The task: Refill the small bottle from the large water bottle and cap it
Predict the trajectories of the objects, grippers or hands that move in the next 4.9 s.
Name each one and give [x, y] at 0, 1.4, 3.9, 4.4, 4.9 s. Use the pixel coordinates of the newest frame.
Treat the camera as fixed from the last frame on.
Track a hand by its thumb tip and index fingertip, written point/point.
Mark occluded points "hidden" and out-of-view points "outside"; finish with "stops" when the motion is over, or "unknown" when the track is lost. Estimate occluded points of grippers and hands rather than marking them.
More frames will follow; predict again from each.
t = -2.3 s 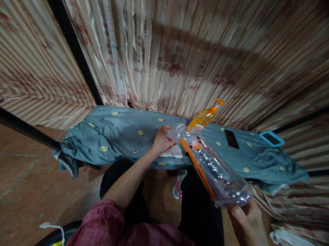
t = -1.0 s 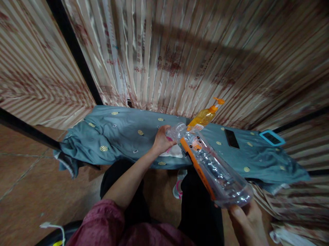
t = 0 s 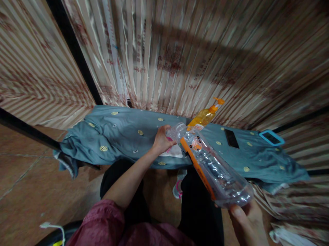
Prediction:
right hand: [230, 199]/[224, 181] [229, 200]/[225, 181] [228, 203]/[219, 187] [225, 201]/[223, 185] unknown

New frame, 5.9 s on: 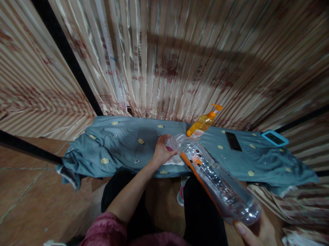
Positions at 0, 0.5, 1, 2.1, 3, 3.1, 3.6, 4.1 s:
right hand: [234, 210]/[237, 192] [232, 212]/[237, 193] [228, 215]/[233, 192] [230, 211]/[234, 191] stops

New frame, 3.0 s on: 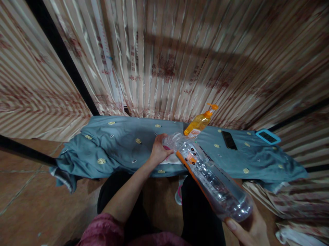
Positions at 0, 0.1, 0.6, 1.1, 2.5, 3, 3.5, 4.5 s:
right hand: [226, 208]/[228, 188] [225, 208]/[229, 187] [226, 206]/[230, 188] [225, 206]/[229, 188] [221, 209]/[226, 188] [224, 208]/[228, 184] [220, 211]/[226, 185] [220, 210]/[226, 188]

